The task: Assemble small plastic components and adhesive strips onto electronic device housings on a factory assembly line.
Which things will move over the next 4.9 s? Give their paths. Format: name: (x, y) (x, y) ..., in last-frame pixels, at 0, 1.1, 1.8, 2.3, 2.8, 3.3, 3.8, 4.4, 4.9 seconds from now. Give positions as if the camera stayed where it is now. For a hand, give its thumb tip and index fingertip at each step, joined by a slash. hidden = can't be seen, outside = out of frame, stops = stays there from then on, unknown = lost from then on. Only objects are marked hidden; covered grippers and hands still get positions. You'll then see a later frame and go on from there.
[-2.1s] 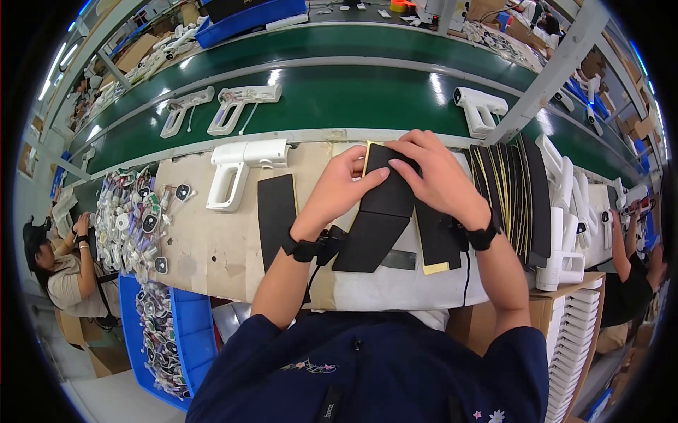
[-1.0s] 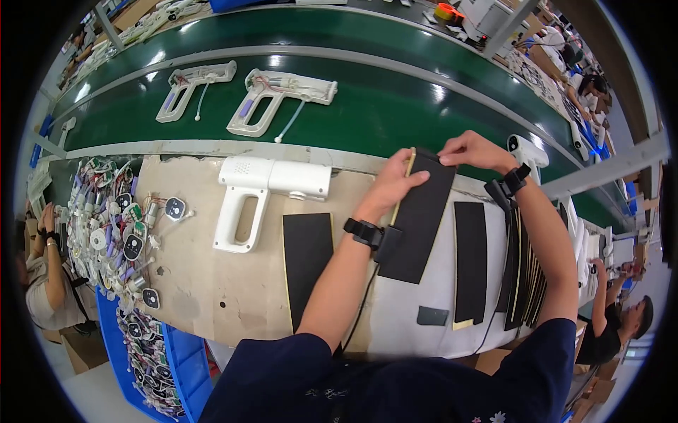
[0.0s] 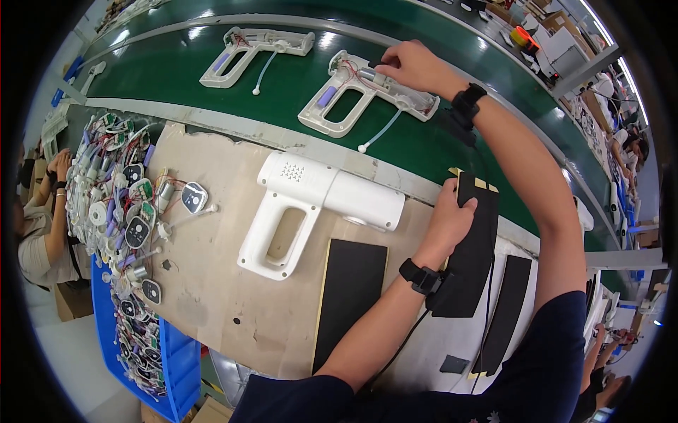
black foam sheet with yellow backing: (471, 249) (473, 272) (470, 274) (473, 270) (469, 272) (466, 273) (466, 267) (472, 267) (474, 267)
white spray gun cover shell: (316, 190) (316, 190) (396, 64) (417, 90) (423, 99) (427, 101) (448, 92) (495, 131) (495, 131)
small black foam strip: hidden (353, 98) (364, 108) hidden hidden hidden hidden hidden hidden
small black foam strip: hidden hidden hidden hidden hidden hidden hidden (507, 203) (371, 36)
left hand: (473, 199)/(465, 183) (490, 228)/(480, 201) (488, 229)/(481, 202) (486, 229)/(478, 203) (483, 228)/(480, 204) (484, 230)/(479, 203) (481, 220)/(475, 199) (495, 218)/(491, 206) (488, 219)/(479, 201)
right hand: (379, 68)/(387, 63) (350, 109)/(341, 92) (432, 97)/(432, 59) (443, 107)/(448, 80) (447, 90)/(441, 77) (441, 80)/(450, 95) (458, 78)/(457, 75) (501, 199)/(492, 189) (384, 42)/(382, 33)

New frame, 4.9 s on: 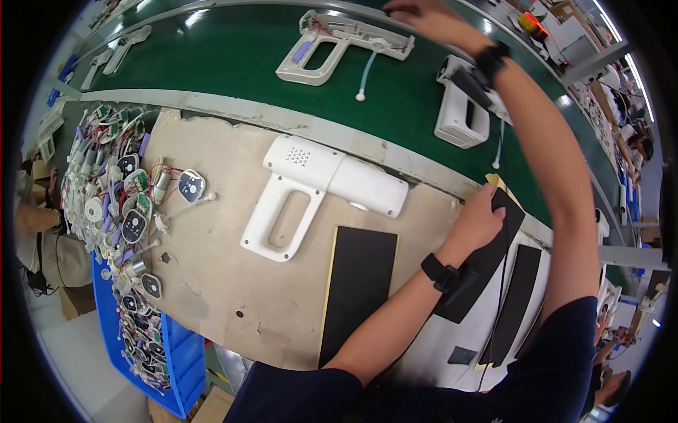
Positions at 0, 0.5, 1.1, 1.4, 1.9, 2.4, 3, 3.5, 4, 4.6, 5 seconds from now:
black foam sheet with yellow backing: (487, 257) (487, 256) (482, 258) (479, 256) (476, 264) (480, 265) (478, 270) (477, 266) stops
white spray gun cover shell: (319, 174) (319, 174) (319, 174) (319, 174) (319, 174) (319, 174) (319, 174) (412, 39) (426, 52) (435, 60) (435, 63)
small black foam strip: (390, 11) (361, 23) (416, 38) (416, 38) (416, 38) (416, 38) (416, 38) hidden hidden hidden hidden
small black foam strip: hidden hidden (509, 203) (508, 199) (502, 106) (363, 57) (373, 64) hidden hidden hidden hidden
right hand: (400, 20)/(398, 11) (376, 23)/(378, 12) (522, 218)/(516, 203) (522, 213)/(514, 199) (512, 115)/(497, 102) (372, 60)/(354, 55) (352, 157)/(339, 118) (441, 62)/(431, 25) (446, 66)/(437, 36) (451, 47)/(452, 45) (452, 54)/(457, 55)

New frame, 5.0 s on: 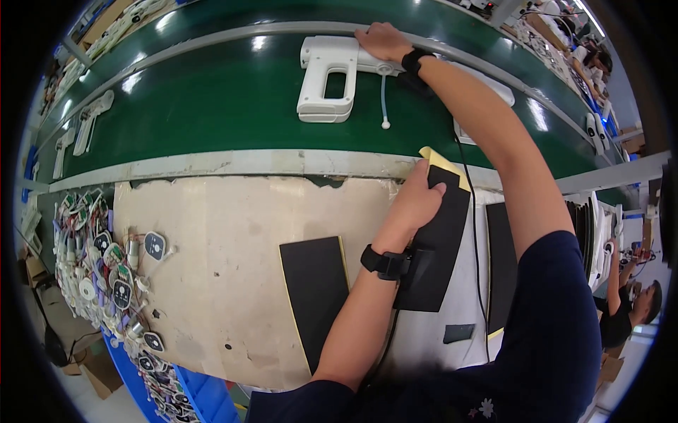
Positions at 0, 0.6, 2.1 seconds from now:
white spray gun cover shell: (339, 54) (379, 71) (398, 86)
wired spray gun housing with blue tube: (344, 67) (378, 87) (389, 94)
left hand: (441, 185)/(424, 160) (449, 164)/(418, 142) (417, 134)/(419, 138)
right hand: (351, 39)/(360, 37) (388, 94)/(390, 105) (397, 109)/(384, 119)

